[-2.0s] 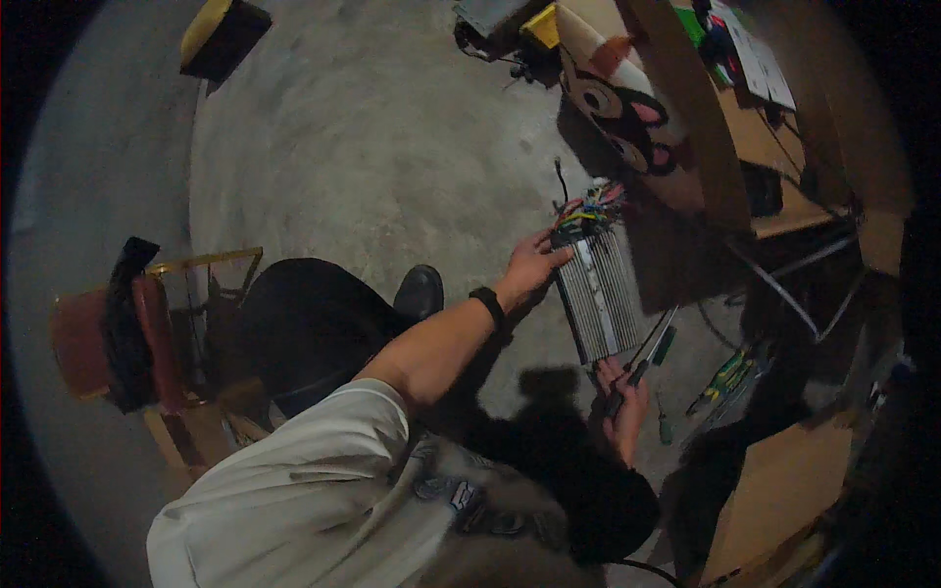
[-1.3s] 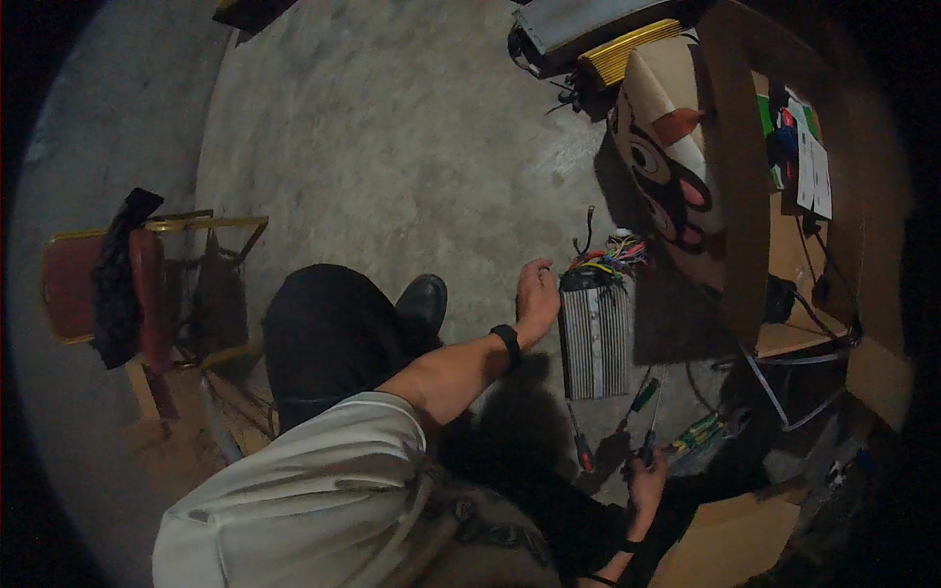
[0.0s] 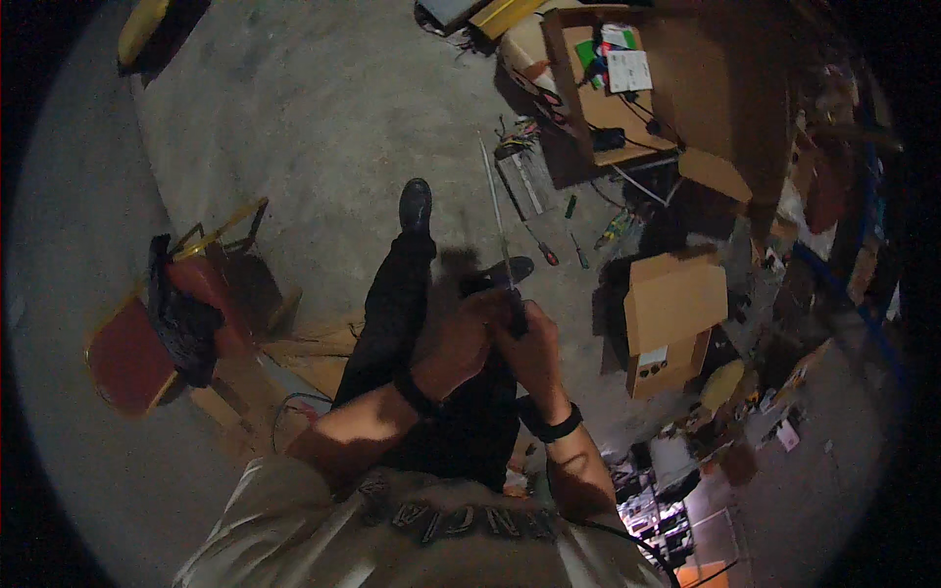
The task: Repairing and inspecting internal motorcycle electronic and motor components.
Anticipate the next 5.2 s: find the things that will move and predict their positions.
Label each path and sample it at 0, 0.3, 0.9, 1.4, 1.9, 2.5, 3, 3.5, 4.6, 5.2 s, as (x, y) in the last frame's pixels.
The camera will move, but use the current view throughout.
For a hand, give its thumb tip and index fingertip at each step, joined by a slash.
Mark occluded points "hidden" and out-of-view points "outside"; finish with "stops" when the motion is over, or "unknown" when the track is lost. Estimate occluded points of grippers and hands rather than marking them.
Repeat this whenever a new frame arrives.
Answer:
long screwdriver with black handle: (507, 265) (516, 275) (492, 314) (582, 386) (616, 350) (566, 370) (542, 420) (459, 452) (487, 467) (486, 472)
left hand: (502, 310)/(517, 304) (490, 324)/(509, 327) (451, 354)/(458, 357) (368, 314)/(373, 313) (329, 377)/(337, 380) (277, 354)/(287, 361) (312, 275)/(312, 269) (440, 243)/(428, 248) (563, 376)/(557, 371) (633, 416)/(632, 409)
right hand: (496, 321)/(508, 310) (495, 334)/(508, 324) (471, 376)/(490, 369) (569, 396)/(579, 379) (606, 365)/(613, 373) (557, 391)/(573, 388) (531, 429)/(533, 428) (442, 455)/(442, 450) (467, 470)/(460, 466) (475, 475)/(468, 469)

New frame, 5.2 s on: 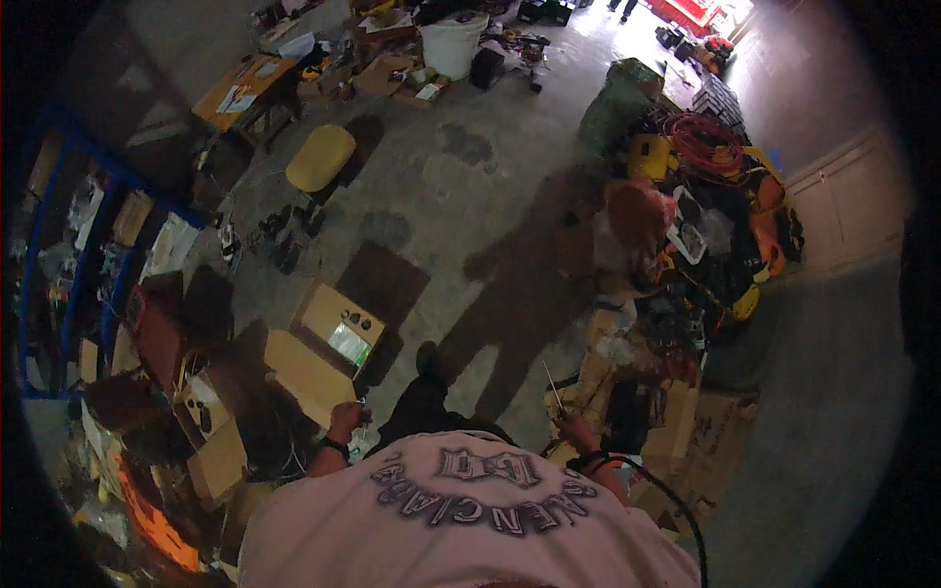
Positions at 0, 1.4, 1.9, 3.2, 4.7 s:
long screwdriver with black handle: (557, 398) (571, 105) (580, 56) (547, 12) (533, 68)
left hand: (367, 413)/(366, 415) (560, 91)/(559, 99) (578, 43)/(579, 51) (549, 9)/(552, 13) (536, 66)/(538, 71)
right hand: (556, 423)/(558, 425) (582, 120)/(590, 127) (578, 63)/(582, 65) (567, 16)/(569, 19) (535, 60)/(529, 57)

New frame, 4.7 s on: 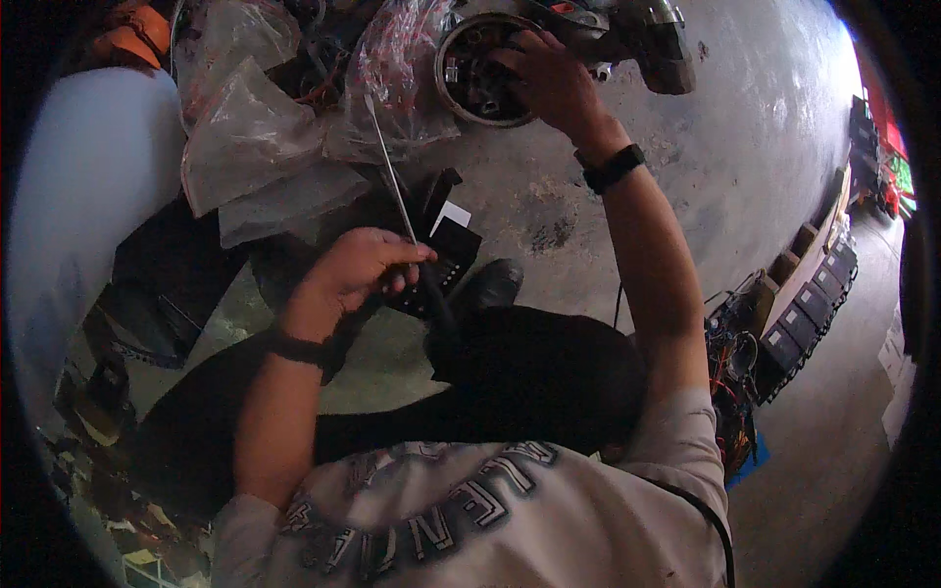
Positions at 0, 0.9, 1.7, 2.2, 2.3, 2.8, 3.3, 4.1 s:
long screwdriver with black handle: (412, 237) (400, 222) (405, 192) (375, 155) (372, 152) (373, 157) (373, 169) (379, 188)
small metal screw: hidden hidden (478, 77) (420, 146) (412, 150) (412, 159) (409, 169) (412, 194)
left hand: (424, 248)/(428, 260) (409, 231)/(417, 239) (413, 196)/(426, 203) (389, 161)/(404, 164) (386, 159)/(404, 161) (387, 162)/(400, 164) (389, 169)/(396, 170) (394, 188)/(405, 192)
right hand: (515, 80)/(497, 52) (479, 76)/(480, 65) (487, 79)/(479, 74) (435, 148)/(430, 127) (428, 153)/(426, 132) (428, 161)/(427, 145) (426, 159)/(430, 149) (494, 80)/(489, 53)

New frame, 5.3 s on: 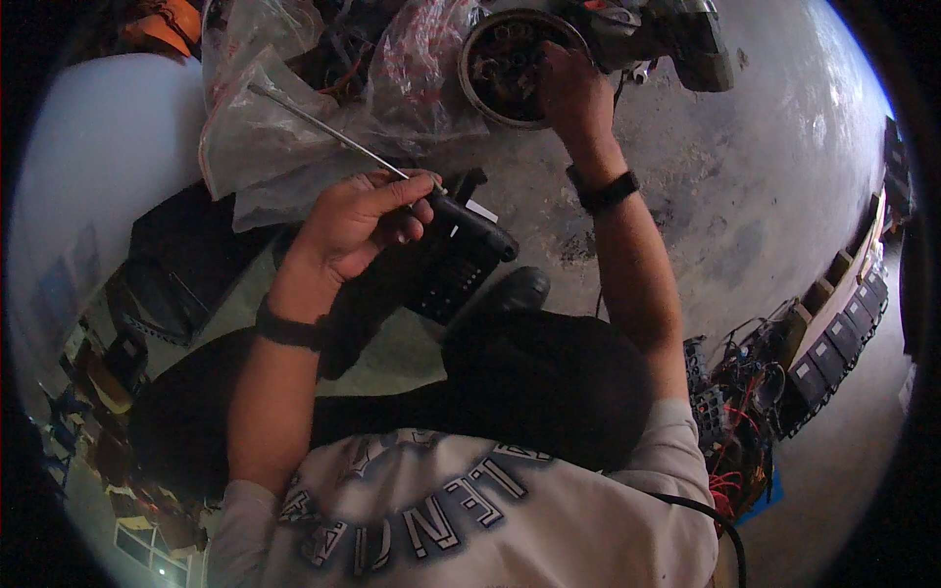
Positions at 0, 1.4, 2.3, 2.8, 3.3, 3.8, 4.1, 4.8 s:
long screwdriver with black handle: (406, 178) (407, 185) (413, 184) (414, 182) (417, 174) (428, 198) (335, 282) hidden
small metal screw: hidden hidden hidden hidden hidden (543, 83) (588, 184) hidden
left hand: (419, 179)/(432, 185) (416, 187)/(432, 195) (426, 191)/(441, 195) (425, 185)/(438, 191) (431, 179)/(443, 189) (439, 208)/(460, 218) (420, 397)/(473, 390) unknown
right hand: (543, 67)/(542, 52) (564, 56)/(567, 42) (543, 53)/(545, 52) (541, 49)/(545, 50) (557, 51)/(560, 45) (553, 95)/(537, 89) (618, 220)/(586, 183) unknown

